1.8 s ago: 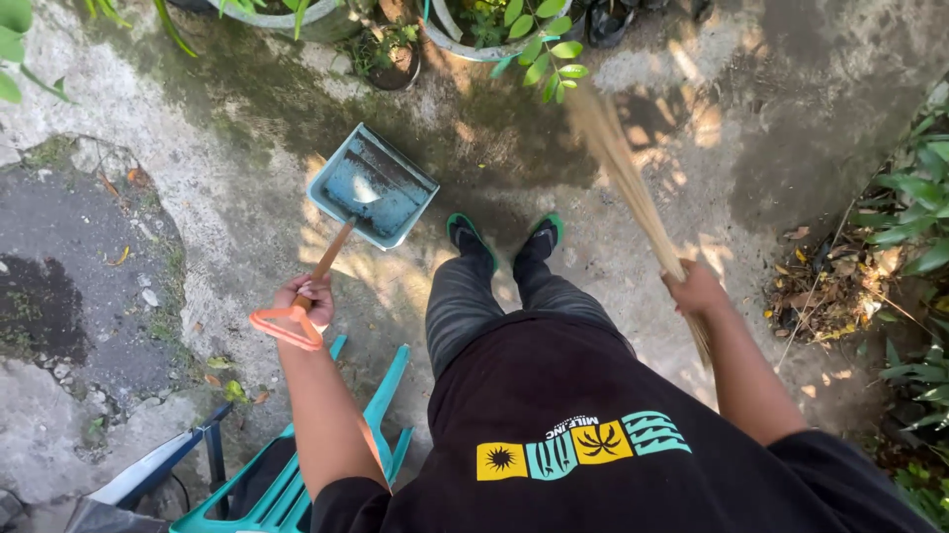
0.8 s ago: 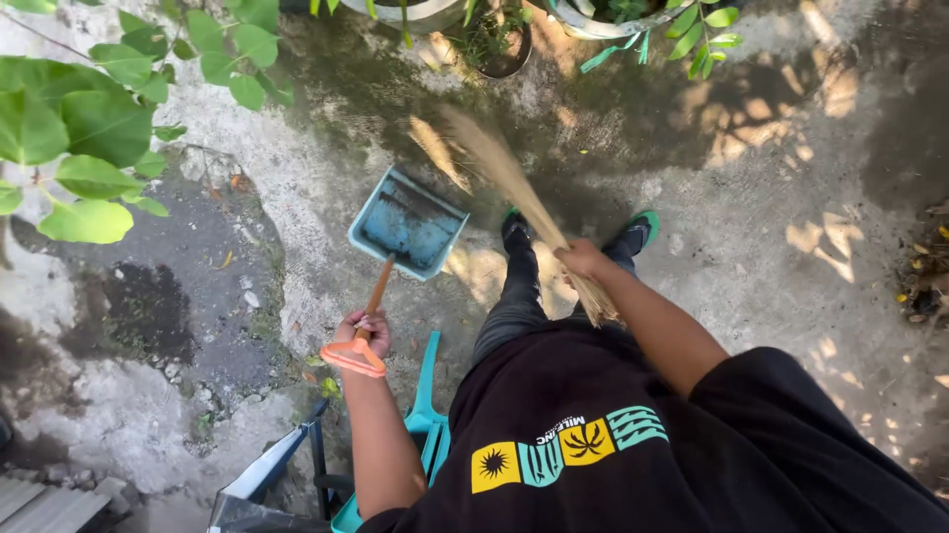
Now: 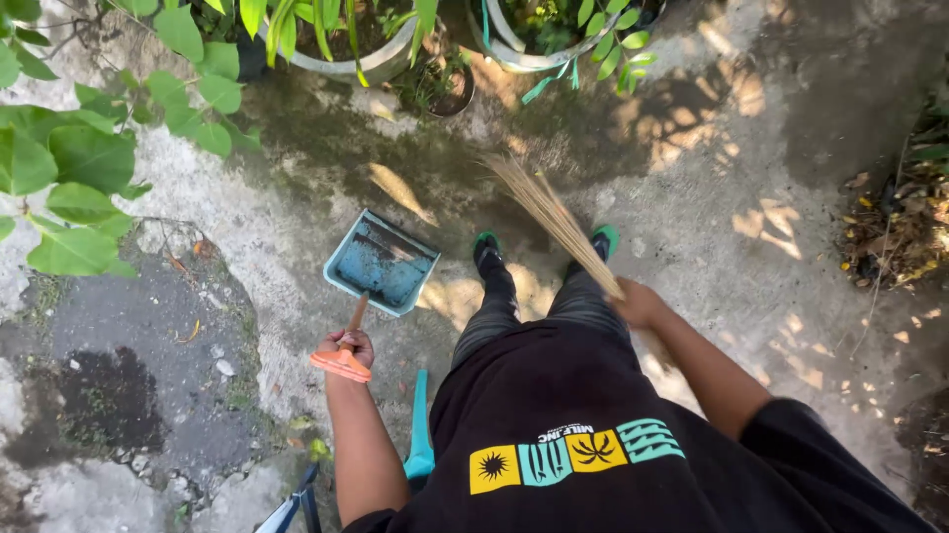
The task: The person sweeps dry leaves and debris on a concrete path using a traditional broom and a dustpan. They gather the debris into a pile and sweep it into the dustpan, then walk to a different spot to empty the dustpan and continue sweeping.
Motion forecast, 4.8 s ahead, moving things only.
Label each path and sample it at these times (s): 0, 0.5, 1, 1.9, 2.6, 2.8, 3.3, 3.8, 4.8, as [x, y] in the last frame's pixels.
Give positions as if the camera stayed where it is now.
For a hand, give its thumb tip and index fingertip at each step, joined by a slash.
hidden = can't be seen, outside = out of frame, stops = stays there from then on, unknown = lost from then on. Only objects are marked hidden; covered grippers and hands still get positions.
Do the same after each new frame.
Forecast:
blue dustpan with long orange handle: [378, 271] [394, 246] [396, 244] [444, 201] [450, 205] [457, 180] [463, 156] [443, 177] [443, 190]
pale straw stick broom: [571, 240] [557, 253] [647, 286] [621, 294] [688, 248] [654, 224] [579, 237] [548, 201] [562, 249]
left hand: [341, 327]/[355, 323] [349, 285]/[359, 288] [379, 275]/[375, 261] [408, 231]/[419, 212] [383, 236]/[392, 240] [406, 210]/[409, 216] [425, 197]/[425, 203] [402, 213]/[403, 220] [397, 231]/[393, 235]
right hand: [606, 300]/[612, 279] [614, 304]/[618, 289] [703, 370]/[714, 351] [609, 329]/[616, 336] [670, 299]/[684, 297] [650, 289]/[661, 287] [645, 345]/[655, 320] [588, 268]/[590, 255] [622, 346]/[623, 319]

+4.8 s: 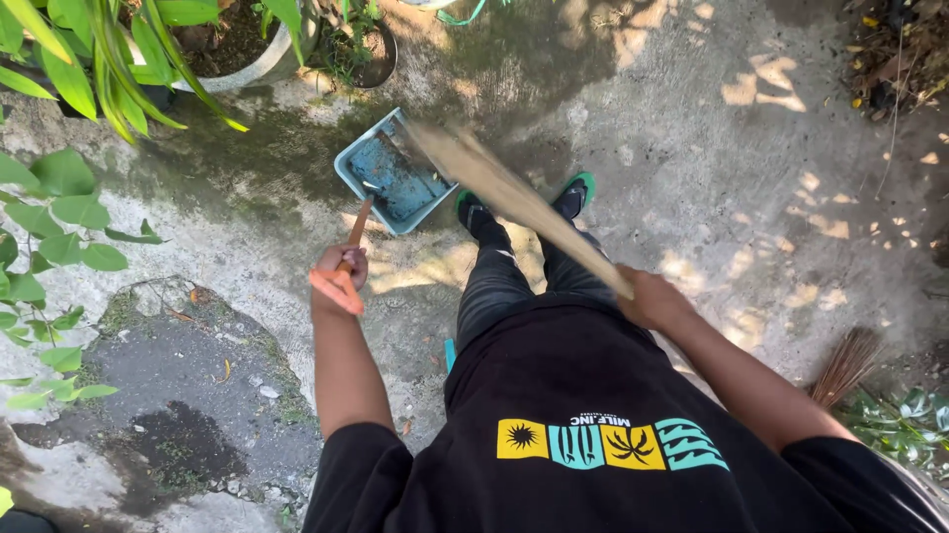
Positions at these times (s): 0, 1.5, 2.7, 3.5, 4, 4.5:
blue dustpan with long orange handle: [390, 181] [393, 181] [622, 57] [637, 72] outside outside
pale straw stick broom: [531, 212] [516, 219] [794, 133] [808, 116] [928, 136] [943, 100]
left hand: [357, 241]/[355, 246] [365, 235]/[360, 240] [591, 98]/[586, 99] [605, 122]/[597, 125] [686, 53]/[680, 51] outside
right hand: [619, 298]/[615, 267] [599, 301]/[597, 268] [876, 242]/[860, 218] [895, 212]/[882, 179] [887, 198]/[900, 197] [942, 195]/[938, 186]

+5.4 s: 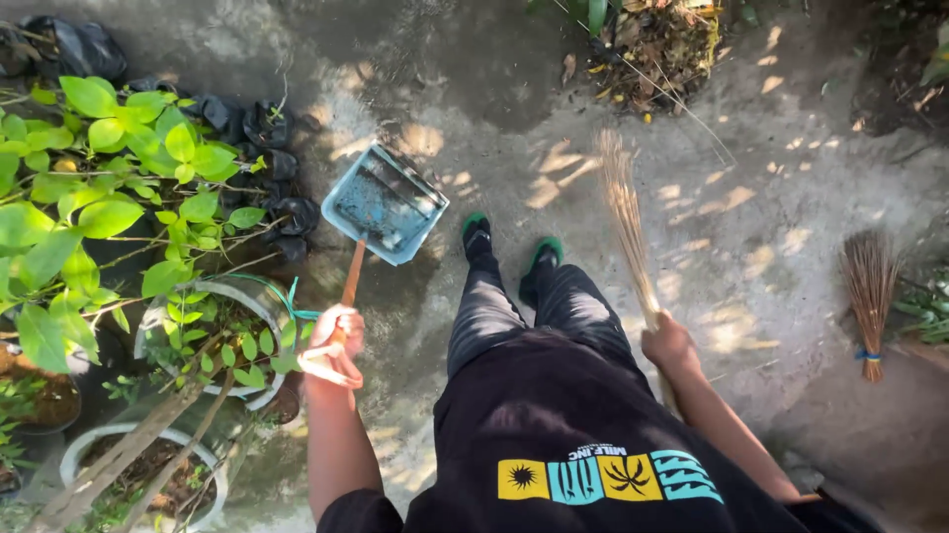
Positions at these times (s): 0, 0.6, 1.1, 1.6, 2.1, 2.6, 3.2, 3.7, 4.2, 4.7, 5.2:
blue dustpan with long orange handle: [380, 212] [384, 227] [419, 244] [434, 258] [431, 260] [446, 248] [448, 245] [437, 275] [448, 308] [437, 311] [412, 303]
pale straw stick broom: [636, 259] [618, 171] [645, 132] [650, 138] [626, 170] [739, 187] [776, 193] [649, 175] [677, 150] [555, 168] [510, 260]
left hand: [352, 303]/[341, 313] [393, 324]/[386, 335] [435, 348]/[431, 354] [452, 356]/[450, 361] [456, 353]/[454, 356] [461, 345]/[459, 350] [463, 340]/[460, 343] [465, 379]/[465, 382] [479, 385]/[477, 394] [463, 383]/[463, 388] [432, 347]/[431, 354]
right hand: [644, 329]/[655, 315] [652, 239]/[662, 221] [679, 196]/[691, 179] [719, 218]/[720, 187] [717, 246]/[719, 220] [807, 256]/[805, 230] [843, 260]/[838, 242] [706, 224]/[706, 207] [733, 206]/[733, 188] [678, 221]/[667, 184] [623, 264]/[608, 242]

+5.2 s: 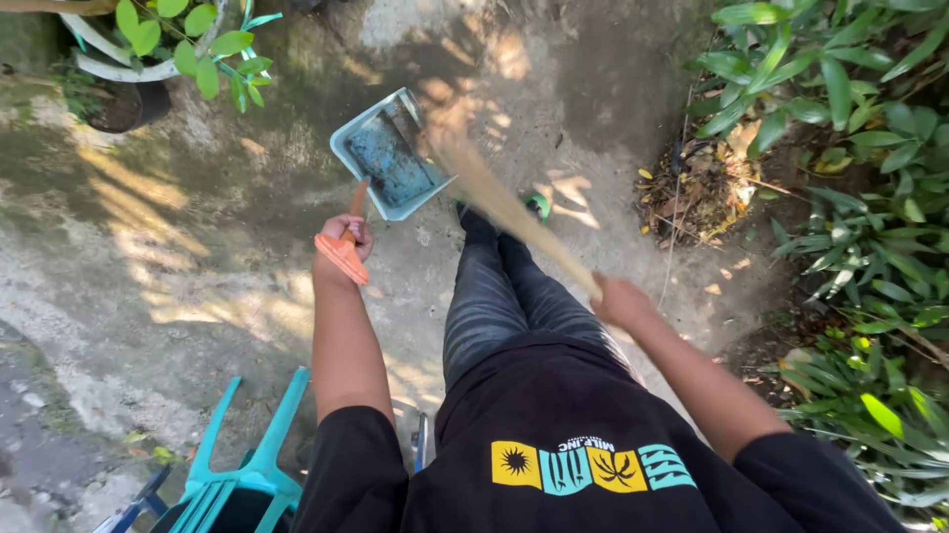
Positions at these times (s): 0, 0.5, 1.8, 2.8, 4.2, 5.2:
blue dustpan with long orange handle: [387, 160] [362, 188] [364, 194] [382, 285] [397, 307] [396, 336]
pale straw stick broom: [512, 215] [598, 121] [543, 134] [519, 283] [524, 333] [519, 287]
left hand: [363, 214]/[355, 218] [327, 284]/[319, 291] [376, 327]/[378, 328] [377, 375]/[370, 383] [394, 383]/[393, 387] [409, 434]/[410, 436]
right hand: [592, 301]/[593, 276] [629, 229]/[644, 211] [646, 186]/[637, 165] [634, 350]/[625, 317] [614, 361]/[597, 335] [608, 345]/[601, 313]

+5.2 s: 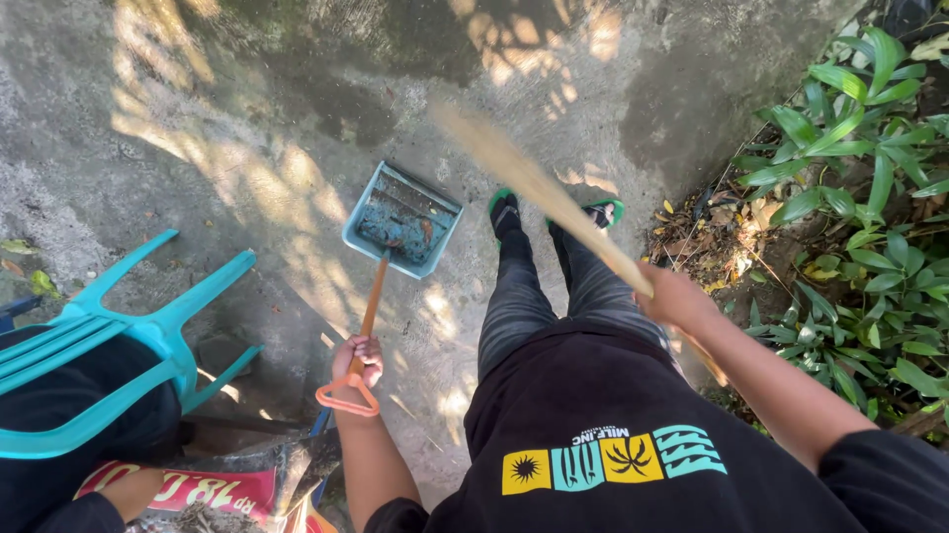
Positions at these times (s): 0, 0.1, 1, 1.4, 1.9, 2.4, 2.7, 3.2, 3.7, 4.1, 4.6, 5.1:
blue dustpan with long orange handle: [399, 228] [399, 231] [397, 247] [396, 252] [408, 271] [439, 210] [565, 133] outside outside outside outside outside
pale straw stick broom: [564, 212] [569, 187] [456, 160] [477, 195] [498, 264] [626, 188] [666, 299] [637, 353] [692, 413] outside [753, 510] [723, 462]
left hand: [367, 333]/[369, 336] [371, 338]/[373, 338] [368, 334]/[374, 334] [381, 363]/[390, 361] [398, 347]/[398, 350] [414, 349]/[405, 354] [485, 269]/[475, 270] [698, 314]/[694, 299] [778, 420]/[785, 394] [769, 437]/[778, 408] [745, 418]/[768, 396] [749, 404]/[769, 392]
right hand: [632, 299]/[632, 269] [630, 284]/[633, 260] [541, 208]/[537, 197] [602, 261]/[590, 231] [579, 286]/[563, 269] [666, 322]/[675, 304] [651, 378]/[654, 382] [594, 418]/[585, 428] [619, 480]/[609, 474] [726, 512]/[709, 500] [722, 480]/[711, 474] [690, 451]/[678, 450]

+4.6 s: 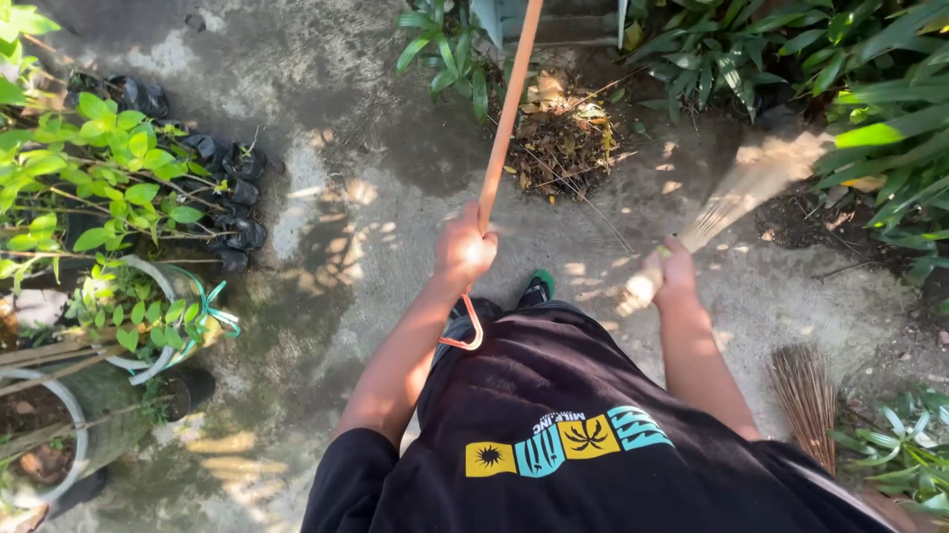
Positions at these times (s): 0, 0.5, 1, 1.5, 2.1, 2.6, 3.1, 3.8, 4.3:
blue dustpan with long orange handle: [531, 24] outside [388, 134] [276, 295] [256, 290] [240, 314] [187, 407] [175, 531] outside
pale straw stick broom: [715, 215] [675, 220] [659, 192] [455, 124] [366, 173] [264, 160] [239, 251] [159, 413] [96, 479]
left hand: [492, 233]/[479, 209] [476, 228]/[467, 211] [390, 343]/[390, 342] [331, 424]/[329, 420] [308, 399]/[309, 396] [326, 367]/[327, 373] [290, 430]/[293, 432] outside outside
right hand: [667, 236]/[659, 243] [649, 249]/[648, 259] [671, 215]/[647, 236] [483, 188]/[467, 213] [372, 182]/[380, 199] [264, 146]/[285, 162] [227, 250]/[253, 255] [154, 399]/[182, 397] [89, 489]/[123, 468]

